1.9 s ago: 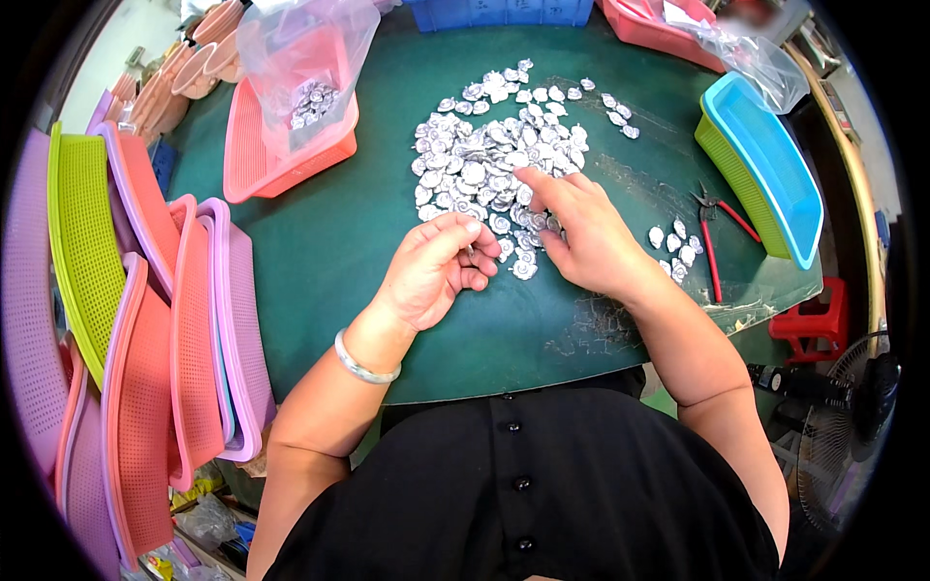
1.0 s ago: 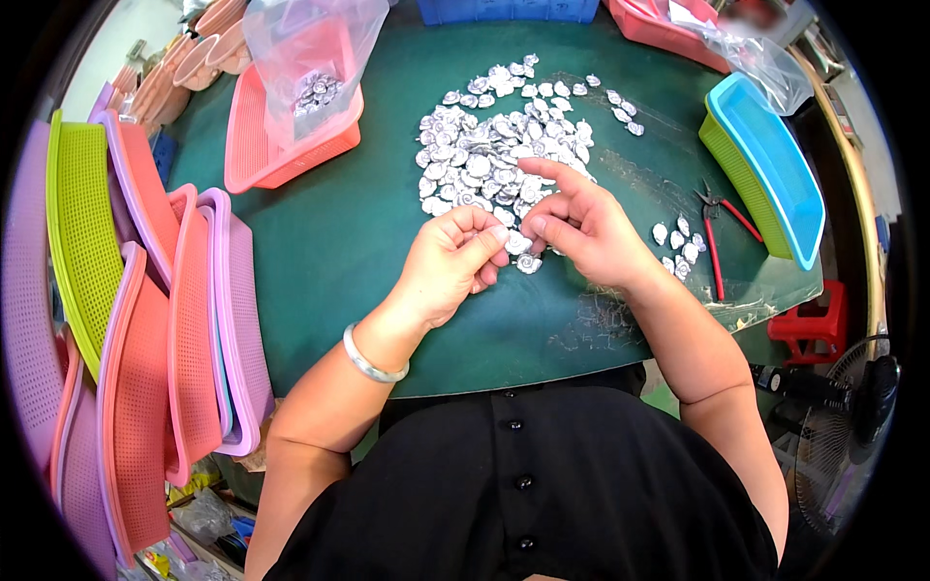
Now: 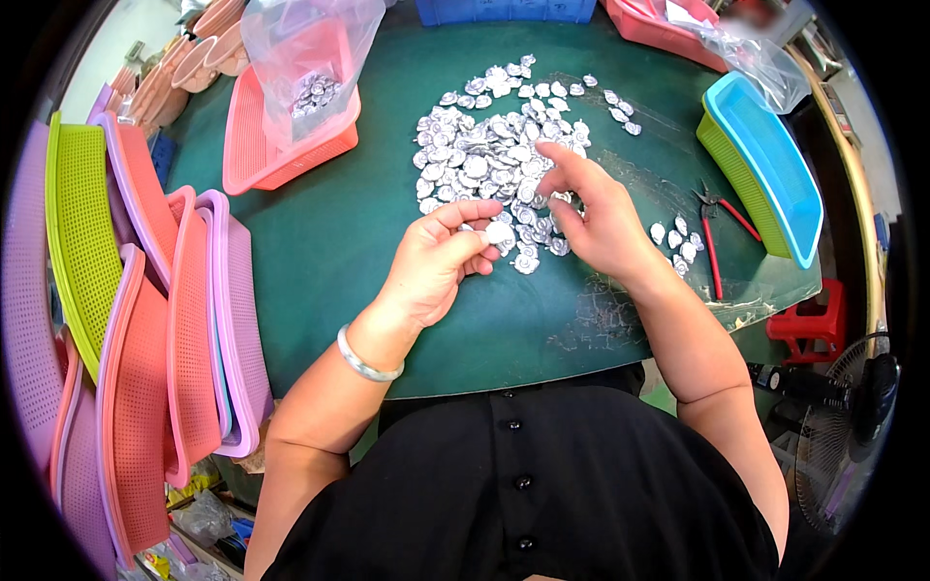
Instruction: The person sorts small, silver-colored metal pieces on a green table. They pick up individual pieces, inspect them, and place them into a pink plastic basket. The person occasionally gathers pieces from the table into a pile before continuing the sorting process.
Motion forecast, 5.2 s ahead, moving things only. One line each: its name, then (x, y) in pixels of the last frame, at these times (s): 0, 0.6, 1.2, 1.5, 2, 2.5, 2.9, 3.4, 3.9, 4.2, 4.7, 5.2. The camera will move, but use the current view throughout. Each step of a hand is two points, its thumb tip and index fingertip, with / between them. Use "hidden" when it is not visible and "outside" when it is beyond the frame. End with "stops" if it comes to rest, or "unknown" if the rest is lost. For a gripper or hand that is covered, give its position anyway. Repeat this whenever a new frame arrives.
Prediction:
silver metal rose piece: hidden hidden (510, 229) (505, 234) (502, 233) (503, 227) (471, 242) hidden hidden hidden hidden hidden
silver metal rose piece: hidden hidden hidden hidden hidden hidden (523, 246) (516, 227) (517, 230) (516, 228) (515, 229) (511, 233)
handful of silver metal pieces: (466, 229) (466, 233) (465, 237) (474, 253) (474, 253) (477, 251) (470, 245) (475, 253) (481, 260) (484, 264) (482, 259) (479, 254)
left hand: (485, 231)/(493, 217) (481, 227)/(488, 219) (500, 229)/(502, 226) (489, 218)/(489, 225) (484, 215)/(485, 224) (484, 217)/(490, 228) (471, 217)/(484, 207) (507, 239)/(513, 244) (507, 240)/(513, 250) (500, 234)/(511, 243) (495, 233)/(499, 228) (492, 225)/(500, 227)
right hand: (557, 208)/(541, 151) (531, 231)/(514, 174) (527, 230)/(514, 163) (532, 225)/(518, 165) (524, 245)/(506, 172) (541, 228)/(513, 170) (540, 242)/(503, 195) (532, 223)/(522, 165) (534, 217)/(525, 164) (535, 220)/(525, 160) (535, 224)/(524, 158) (533, 228)/(521, 158)

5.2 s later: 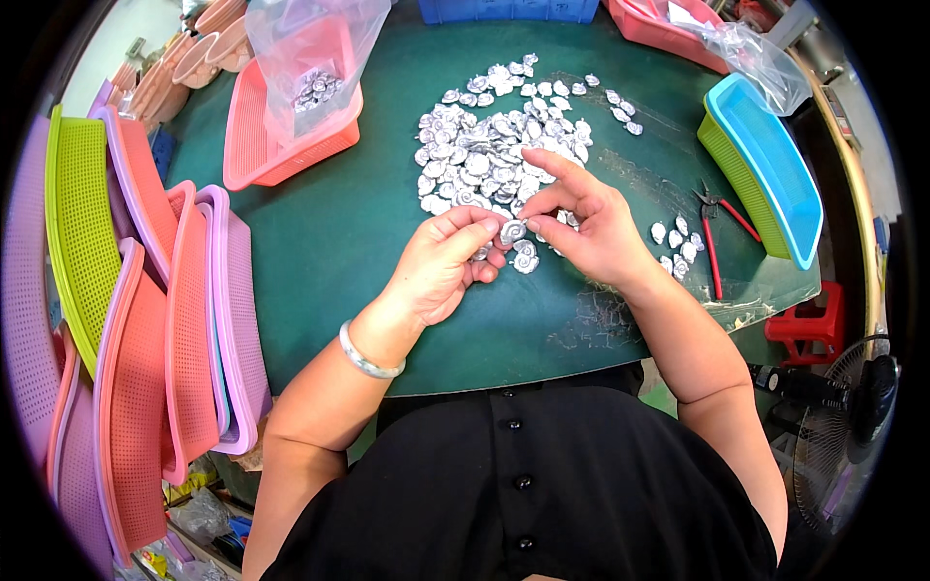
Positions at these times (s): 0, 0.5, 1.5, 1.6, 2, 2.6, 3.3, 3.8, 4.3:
silver metal rose piece: (513, 231) (476, 248) hidden hidden hidden hidden hidden hidden hidden
silver metal rose piece: (526, 261) (524, 262) (517, 240) (514, 235) (515, 234) (502, 239) hidden hidden hidden
silver metal rose piece: hidden hidden (528, 250) (528, 250) (528, 250) (526, 247) (518, 246) (512, 230) (512, 229)
left hand: (494, 223)/(502, 224) (481, 220)/(489, 216) (501, 237)/(501, 244) (500, 235)/(501, 240) (499, 235)/(501, 230) (489, 226)/(496, 223) (517, 250)/(516, 248) (500, 228)/(506, 229) (496, 227)/(510, 216)
right hand: (535, 226)/(524, 155) (543, 262)/(500, 211) (542, 243)/(513, 178) (541, 241)/(515, 173) (541, 241)/(520, 167) (541, 254)/(507, 189) (531, 245)/(511, 168) (534, 234)/(519, 165) (536, 227)/(533, 151)

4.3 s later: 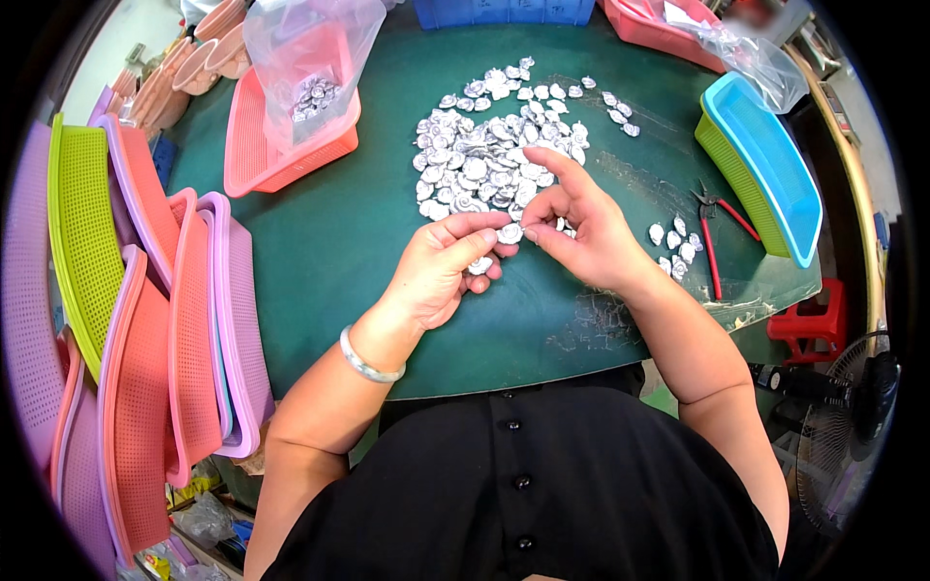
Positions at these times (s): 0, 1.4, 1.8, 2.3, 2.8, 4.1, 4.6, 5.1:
silver metal rose piece: hidden hidden hidden (538, 246) (538, 244) (515, 231) stops
left hand: (493, 231)/(507, 220) (487, 229)/(490, 223) (487, 233)/(491, 225) (494, 232)/(496, 240) (485, 226)/(488, 233) (500, 238)/(506, 247) (496, 233)/(501, 243) (492, 234)/(494, 231)
right hand: (534, 231)/(529, 155) (531, 241)/(505, 186) (524, 239)/(497, 188) (529, 234)/(512, 174) (549, 254)/(515, 200) (527, 247)/(513, 175) (533, 232)/(518, 170) (536, 236)/(515, 183)

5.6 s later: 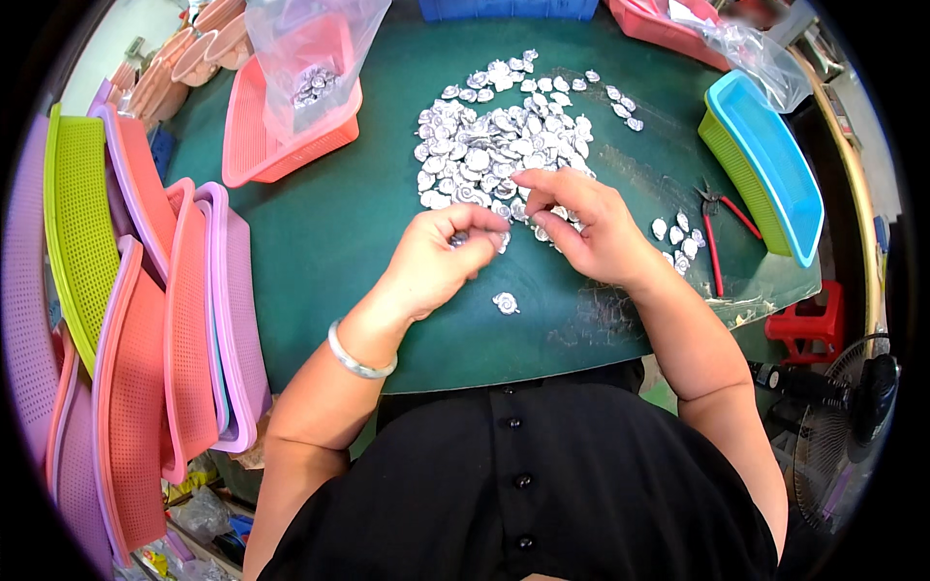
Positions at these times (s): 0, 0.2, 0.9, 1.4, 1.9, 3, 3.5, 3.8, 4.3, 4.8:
silver metal rose piece: (506, 302) (505, 303) (483, 351) stops
silver metal rose piece: hidden (544, 233) (529, 224) (515, 231) (515, 228) (510, 224) hidden hidden hidden hidden
silver metal rose piece: hidden (561, 251) (561, 251) (561, 251) (561, 251) (561, 251) (552, 257) (530, 252) (526, 239) (524, 237)
handful of silver metal pieces: (459, 238) hidden hidden hidden hidden hidden (476, 261) (482, 265) (486, 274) (472, 244)
left hand: (502, 247)/(507, 236) (500, 313)/(509, 286) (508, 253)/(513, 235) (504, 225)/(504, 232) (497, 220)/(499, 228) (495, 228)/(501, 214) (488, 226)/(496, 229) (518, 249)/(519, 254) (513, 239)/(515, 245) (516, 250)/(512, 233)
right hand: (542, 220)/(521, 179) (562, 204)/(531, 173) (548, 228)/(524, 175) (535, 233)/(513, 175) (535, 229)/(511, 178) (545, 222)/(525, 168) (565, 256)/(524, 216) (551, 257)/(511, 201) (552, 220)/(527, 169) (542, 226)/(526, 166)

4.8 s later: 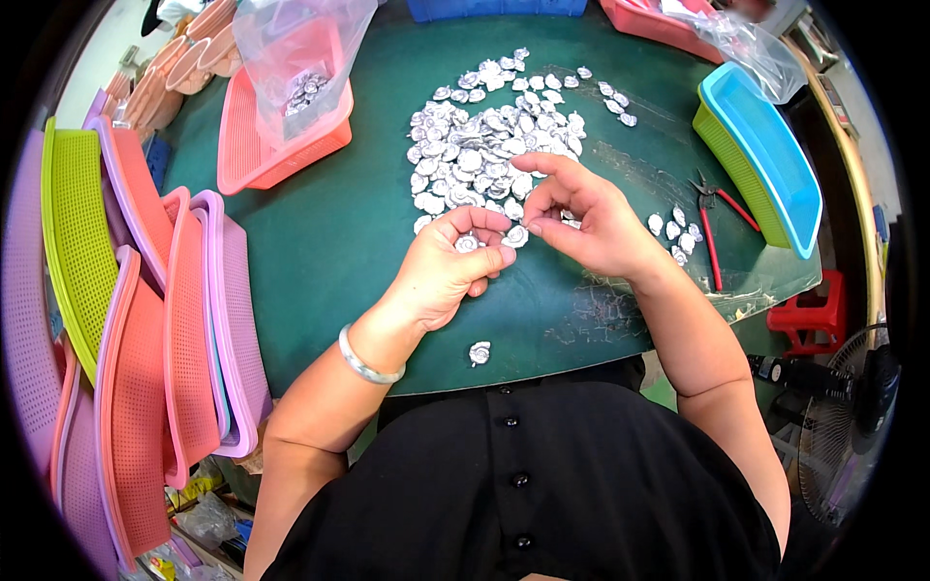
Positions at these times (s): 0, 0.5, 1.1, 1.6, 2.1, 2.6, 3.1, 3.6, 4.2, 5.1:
silver metal rose piece: hidden hidden (513, 207) (510, 217) (503, 228) (443, 235) hidden hidden hidden hidden
silver metal rose piece: hidden hidden hidden hidden hidden (508, 225) (510, 229) (502, 227) (460, 216) hidden
silver metal rose piece: hidden hidden hidden hidden hidden (497, 250) (497, 250) (497, 250) (493, 250) (506, 234)
handful of silver metal pieces: (466, 244) (476, 269) (469, 259) (466, 250) (473, 260) (435, 240) (455, 253) (470, 262) (439, 244) (472, 257)
left hand: (511, 249)/(507, 232) (500, 236)/(505, 234) (489, 227)/(489, 222) (493, 226)/(493, 220) (490, 222)/(489, 226) (432, 197)/(444, 199) (474, 216)/(480, 210) (488, 227)/(494, 235) (436, 209)/(443, 207) (493, 225)/(494, 231)
right hand: (536, 225)/(518, 165) (540, 212)/(526, 156) (528, 220)/(507, 172) (528, 215)/(514, 163) (537, 204)/(516, 157) (526, 237)/(490, 190) (528, 223)/(514, 164) (524, 217)/(515, 159) (513, 251)/(483, 195) (523, 231)/(507, 169)

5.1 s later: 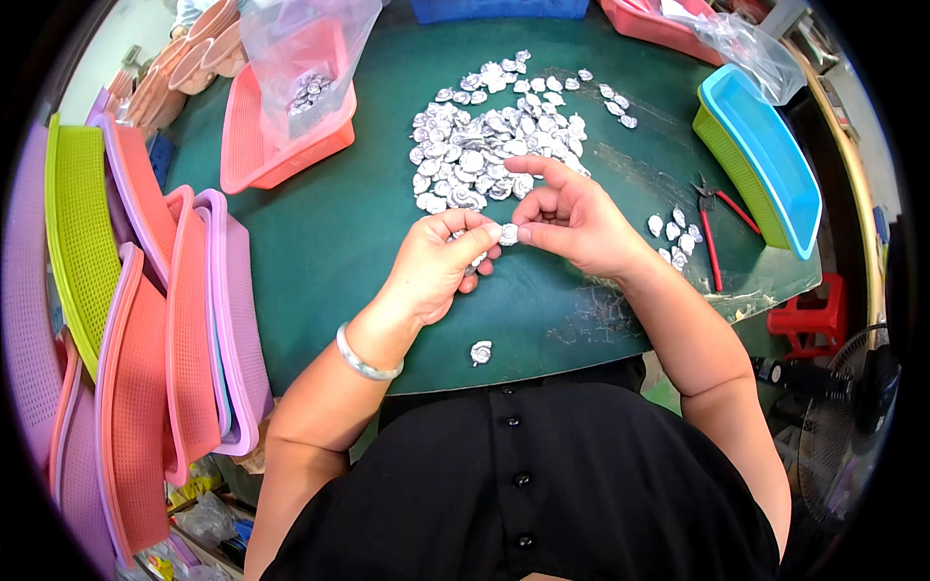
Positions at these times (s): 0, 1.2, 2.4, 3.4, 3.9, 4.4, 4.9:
silver metal rose piece: hidden hidden (535, 197) (533, 221) (525, 254) hidden hidden
silver metal rose piece: hidden hidden (561, 234) (561, 235) (561, 230) (551, 229) (523, 230)
handful of silver metal pieces: (474, 257) (440, 288) hidden hidden hidden hidden hidden
left hand: (495, 225)/(496, 231) (482, 292)/(467, 294) (527, 214)/(530, 201) (525, 209)/(529, 213) (536, 226)/(542, 237) (544, 231)/(543, 235) (513, 224)/(522, 225)
right hand: (524, 231)/(508, 169) (576, 239)/(559, 196) (590, 234)/(566, 176) (576, 245)/(551, 193) (577, 229)/(562, 178) (583, 219)/(563, 176) (577, 237)/(553, 192)

